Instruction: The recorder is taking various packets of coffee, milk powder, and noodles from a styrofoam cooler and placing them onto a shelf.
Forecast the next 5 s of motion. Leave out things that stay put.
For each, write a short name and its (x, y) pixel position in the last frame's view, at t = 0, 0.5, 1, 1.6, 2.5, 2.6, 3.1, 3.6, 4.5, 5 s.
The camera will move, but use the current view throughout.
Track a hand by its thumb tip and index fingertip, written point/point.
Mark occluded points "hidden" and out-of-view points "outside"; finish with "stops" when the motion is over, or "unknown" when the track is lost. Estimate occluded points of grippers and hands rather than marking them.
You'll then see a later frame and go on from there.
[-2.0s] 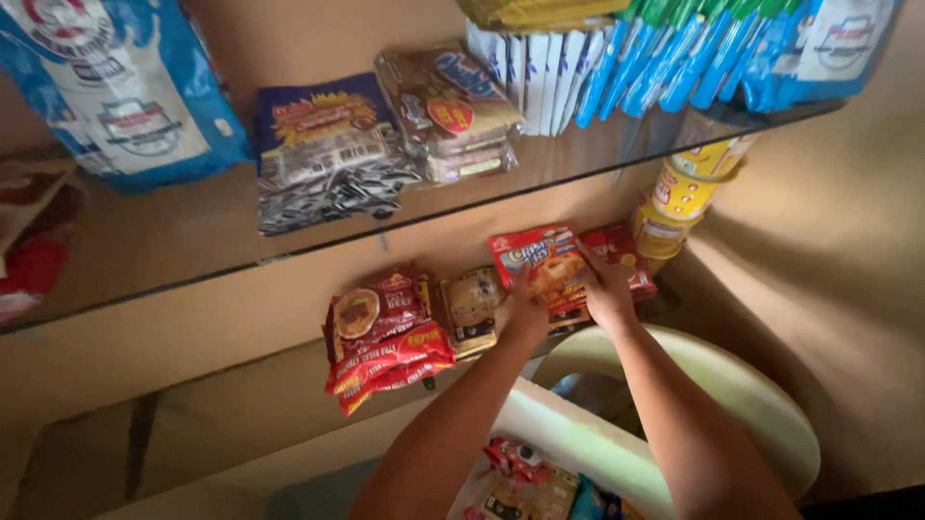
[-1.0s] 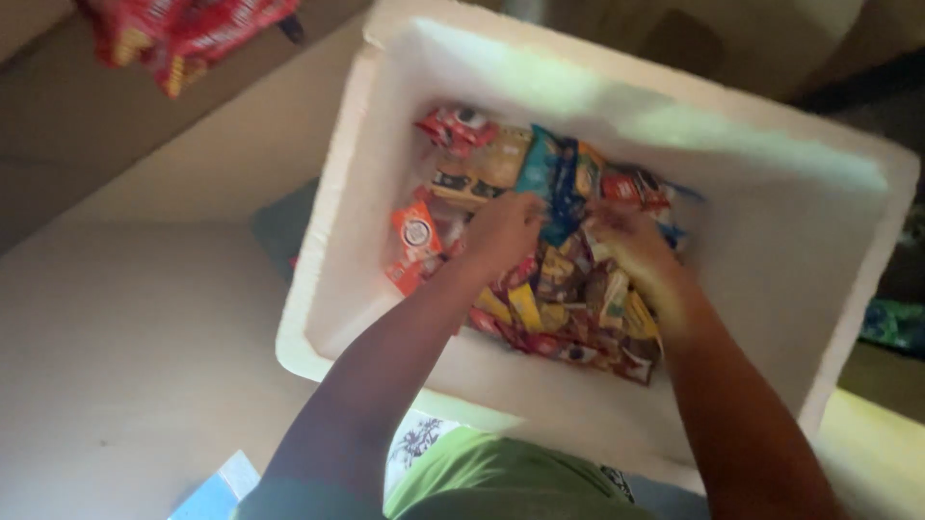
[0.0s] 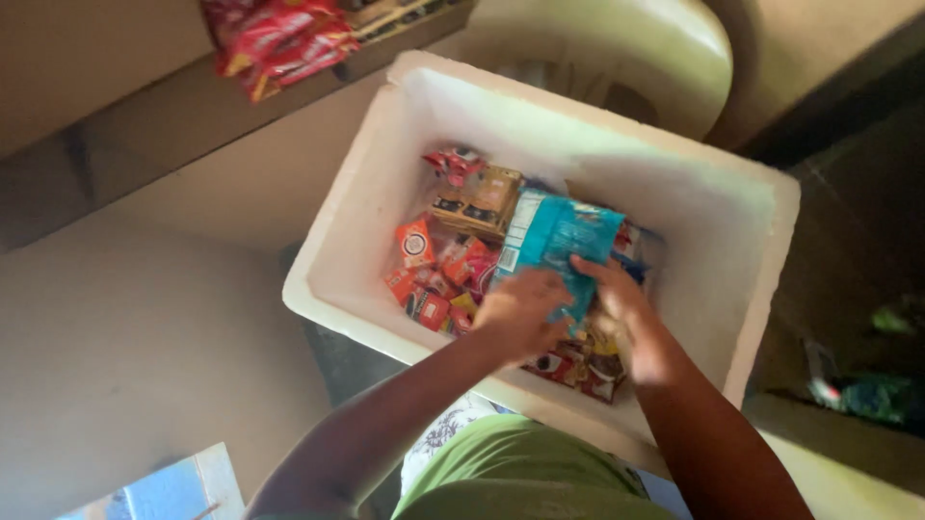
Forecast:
teal candy bag: (559, 253) (503, 237) (430, 237) outside outside outside outside stops
left hand: (566, 326)/(566, 302) (476, 264)/(463, 216) (335, 227)/(260, 175) outside outside outside unknown
right hand: (571, 259)/(562, 249) (568, 217)/(520, 201) (493, 237)/(465, 159) outside outside outside outside (522, 106)/(505, 76) (563, 339)/(570, 317) (567, 339)/(574, 319)

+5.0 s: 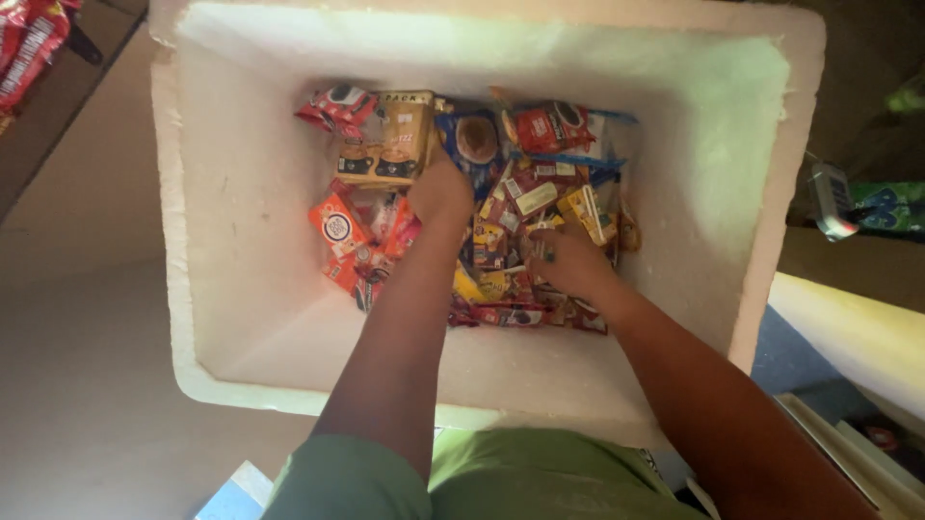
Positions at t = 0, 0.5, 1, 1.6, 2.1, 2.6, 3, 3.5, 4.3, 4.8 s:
dark blue food packet: (470, 144) (495, 176) (274, 243) outside outside outside stops
gold twin-pack coffee sachets: (387, 139) (387, 139) (387, 139) (387, 139) (387, 139) (387, 139) (387, 139) (387, 139) (402, 152) (413, 189)
left hand: (458, 173)/(436, 152) (481, 196)/(470, 179) (265, 200)/(246, 169) outside outside outside (169, 113)/(11, 47) (449, 232)/(448, 219) (389, 147)/(402, 144) (416, 187)/(429, 191)
right hand: (529, 264)/(534, 234) (531, 220)/(547, 171) (397, 182)/(402, 181) outside outside outside (237, 111)/(235, 53) (482, 242)/(480, 227) (489, 245)/(483, 230) (490, 203)/(478, 207)

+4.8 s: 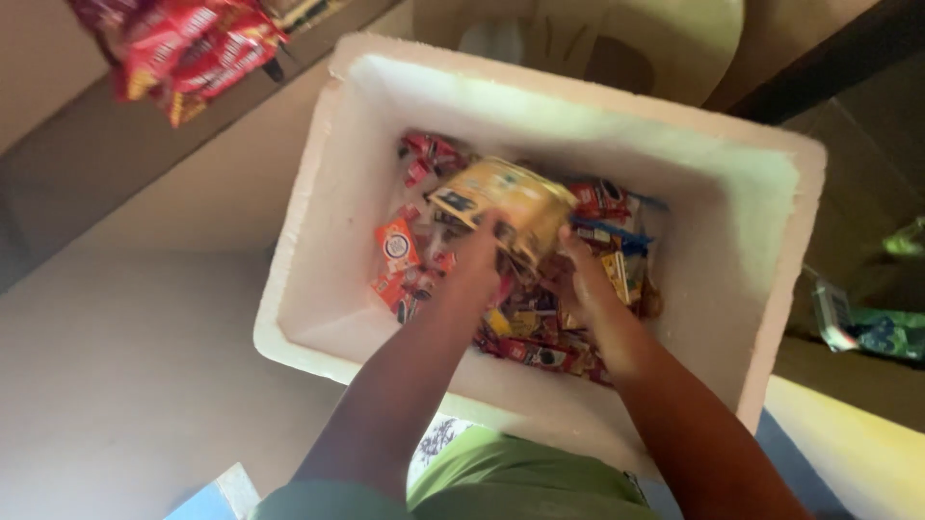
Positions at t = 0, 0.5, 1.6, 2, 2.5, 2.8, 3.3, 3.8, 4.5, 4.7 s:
gold twin-pack coffee sachets: (506, 207) (554, 229) (537, 288) (523, 291) (547, 294) (565, 275) (646, 267) (541, 265) (620, 263) (584, 259)
left hand: (501, 209)/(506, 217) (539, 263)/(468, 224) (475, 290)/(473, 281) (507, 265)/(512, 243) (504, 246)/(509, 238) (490, 247)/(483, 240) (474, 262)/(465, 245) (478, 225)/(474, 222) (489, 219)/(466, 196) (500, 219)/(499, 203)
right hand: (566, 231)/(548, 237) (607, 221)/(586, 185) (573, 272)/(585, 236) (585, 245)/(569, 218) (603, 265)/(569, 238) (601, 247)/(608, 230) (648, 232)/(690, 202) (596, 226)/(581, 225) (606, 212)/(602, 204) (659, 198)/(625, 165)

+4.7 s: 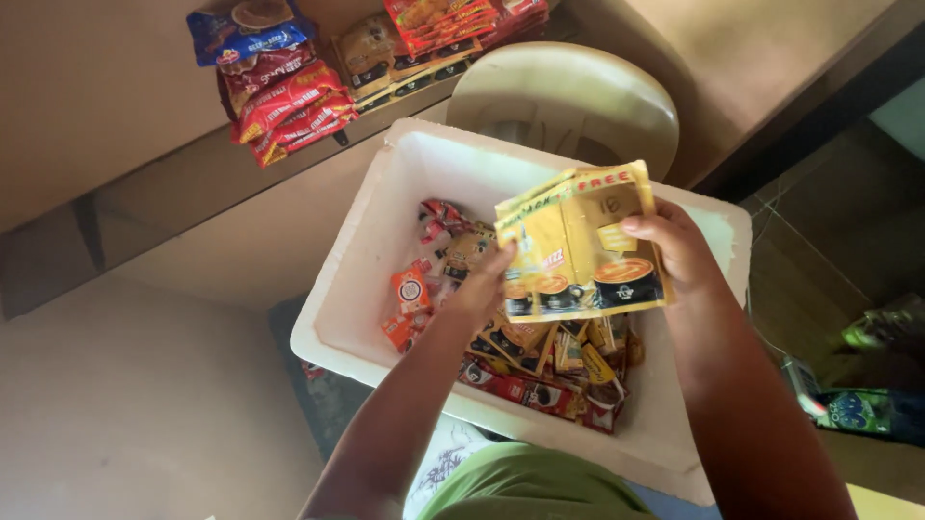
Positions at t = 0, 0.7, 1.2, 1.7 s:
gold twin-pack coffee sachets: (581, 244) (521, 252) (361, 244) (216, 262)
left hand: (515, 248)/(512, 243) (469, 247)/(464, 245) (304, 284)/(288, 249) (177, 297)/(176, 296)
right hand: (632, 225)/(608, 205) (585, 251)/(583, 232) (429, 245)/(420, 208) (250, 237)/(254, 206)

